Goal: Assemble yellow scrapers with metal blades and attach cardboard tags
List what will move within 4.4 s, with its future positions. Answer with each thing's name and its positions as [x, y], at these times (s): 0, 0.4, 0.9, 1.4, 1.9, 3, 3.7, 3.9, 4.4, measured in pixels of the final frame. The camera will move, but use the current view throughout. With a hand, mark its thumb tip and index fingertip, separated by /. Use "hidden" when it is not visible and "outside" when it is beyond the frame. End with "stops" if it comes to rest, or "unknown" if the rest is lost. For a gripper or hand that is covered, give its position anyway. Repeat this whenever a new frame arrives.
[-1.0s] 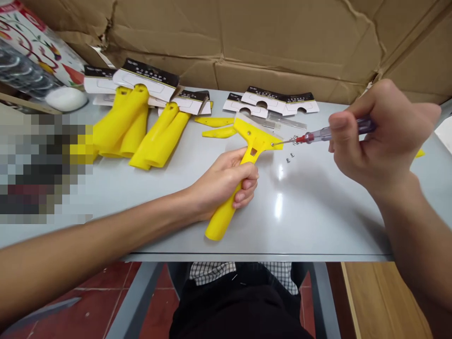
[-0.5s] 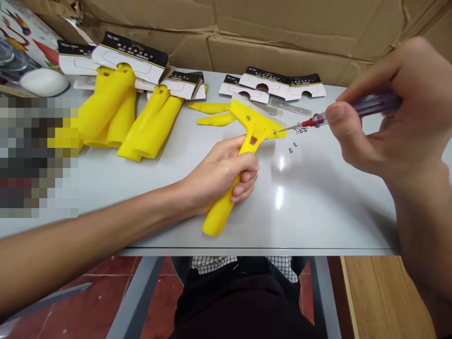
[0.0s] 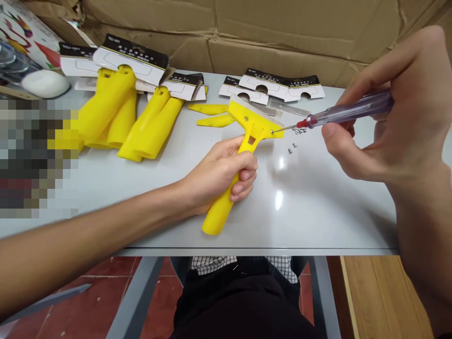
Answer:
right hand: [324, 122]/[341, 117] [314, 117]/[343, 118] [315, 130]/[325, 116] [310, 123]/[325, 119] [309, 126]/[333, 118] [325, 124]/[335, 112] [311, 121]/[338, 119] [318, 128]/[330, 112] [318, 131]/[329, 111]

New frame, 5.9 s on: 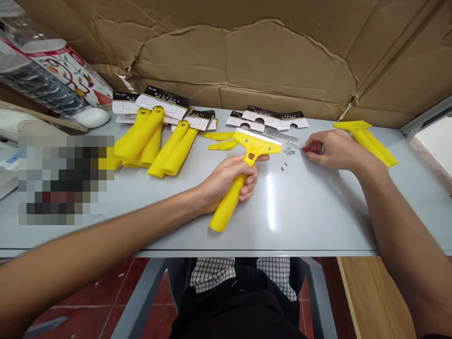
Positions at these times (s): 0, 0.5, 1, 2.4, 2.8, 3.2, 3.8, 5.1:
yellow scraper with metal blade: [242, 173] [244, 164] [242, 169] [244, 170] [244, 171] [244, 171] [244, 171] [249, 175]
left hand: [260, 171]/[269, 158] [257, 150]/[260, 151] [262, 162]/[250, 160] [257, 165]/[252, 161] [258, 166]/[253, 162] [258, 166]/[253, 161] [258, 166]/[253, 162] [268, 172]/[254, 166]
right hand: [308, 157]/[307, 153] [306, 156]/[306, 152] [292, 154]/[285, 156] [291, 155]/[285, 159] [290, 155]/[286, 159] [290, 153]/[284, 156] [290, 152]/[288, 158] [272, 154]/[270, 157]

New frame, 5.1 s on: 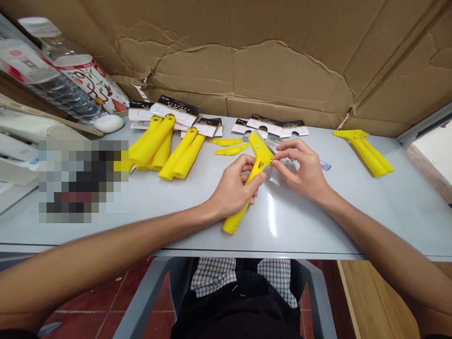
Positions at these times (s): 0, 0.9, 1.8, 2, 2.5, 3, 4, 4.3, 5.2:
yellow scraper with metal blade: [253, 179] [251, 171] [245, 179] [249, 178] [252, 180] [252, 181] [256, 193] [257, 193] [251, 183]
small silver screw: hidden hidden hidden hidden hidden hidden [272, 164] [272, 164] [256, 152]
left hand: [271, 177]/[258, 171] [262, 168]/[254, 147] [265, 167]/[268, 154] [263, 163]/[263, 157] [263, 165]/[264, 158] [264, 165]/[263, 159] [272, 177]/[269, 170] [271, 177]/[269, 170] [261, 164]/[260, 158]
right hand: [275, 160]/[273, 163] [278, 159]/[284, 152] [288, 147]/[292, 152] [295, 169]/[289, 171] [293, 171]/[286, 176] [294, 167]/[288, 172] [276, 164]/[273, 166] [274, 165]/[274, 167] [305, 151]/[309, 150]

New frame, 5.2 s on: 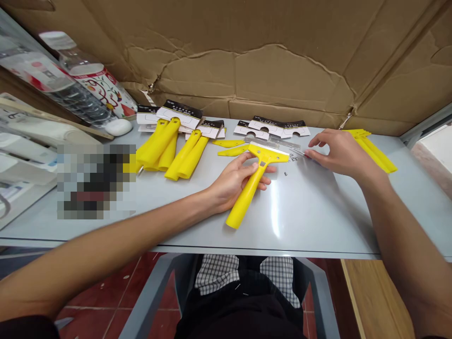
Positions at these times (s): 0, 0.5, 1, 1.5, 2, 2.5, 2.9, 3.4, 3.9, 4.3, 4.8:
yellow scraper with metal blade: [253, 183] [259, 186] [261, 192] [261, 193] [255, 191] [254, 188] stops
clear purple screwdriver: [311, 155] [312, 157] [300, 158] [292, 160] [285, 150] [277, 142] [281, 139] [282, 139] [281, 136] [279, 140] hidden
small silver screw: [258, 153] [260, 157] [263, 159] [263, 161] [262, 160] [258, 158] stops
left hand: [262, 164]/[261, 158] [267, 170]/[262, 161] [272, 172]/[265, 164] [270, 172]/[264, 164] [266, 171]/[262, 165] stops
right hand: [306, 151]/[310, 150] [312, 162]/[308, 158] [299, 162]/[292, 160] [295, 164]/[285, 163] [275, 153]/[273, 160] [267, 148]/[272, 148] [272, 131]/[286, 140] [275, 128]/[285, 138] [274, 128]/[285, 140] [274, 143]/[276, 147] unknown

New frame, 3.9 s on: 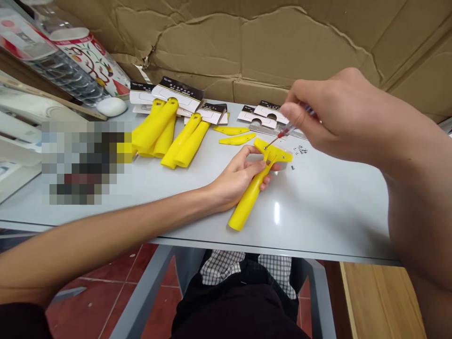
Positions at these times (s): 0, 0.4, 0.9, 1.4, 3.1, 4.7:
clear purple screwdriver: [295, 122] [293, 127] hidden hidden [287, 131] [297, 133]
right hand: [286, 113]/[298, 128] [286, 131]/[287, 136] unknown

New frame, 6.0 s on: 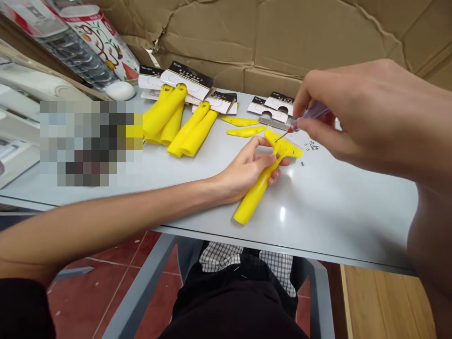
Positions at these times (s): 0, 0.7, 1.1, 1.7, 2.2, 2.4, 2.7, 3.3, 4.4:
clear purple screwdriver: hidden [322, 142] [321, 133] [320, 136] [315, 139] [317, 137] [319, 142] [317, 139] [315, 144]
small silver screw: [275, 141] [279, 143] [272, 129] stops
left hand: [280, 157]/[272, 147] [285, 159]/[273, 150] [279, 149]/[267, 140] stops

